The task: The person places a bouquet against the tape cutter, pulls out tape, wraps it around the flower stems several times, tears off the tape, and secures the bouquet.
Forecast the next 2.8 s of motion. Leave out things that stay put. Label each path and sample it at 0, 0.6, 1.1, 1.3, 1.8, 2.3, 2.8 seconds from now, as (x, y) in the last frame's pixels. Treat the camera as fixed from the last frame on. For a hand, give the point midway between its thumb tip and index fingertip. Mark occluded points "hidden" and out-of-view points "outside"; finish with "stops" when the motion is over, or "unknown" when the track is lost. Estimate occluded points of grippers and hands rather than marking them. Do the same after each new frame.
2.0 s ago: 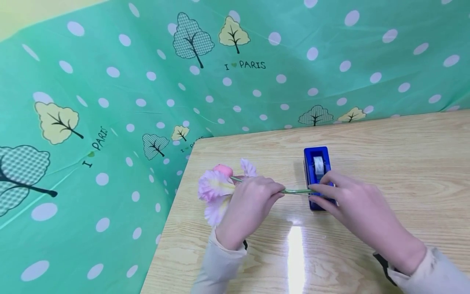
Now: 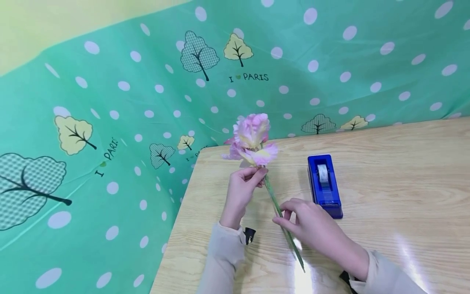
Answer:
pink flower bouquet: (260, 167) (252, 170) (252, 170) (254, 174) stops
left hand: (264, 171) (253, 175) (251, 175) (255, 179) (255, 185) (250, 185) (248, 184)
right hand: (273, 220) (269, 240) (265, 242) (264, 245) (262, 247) (259, 244) (260, 238)

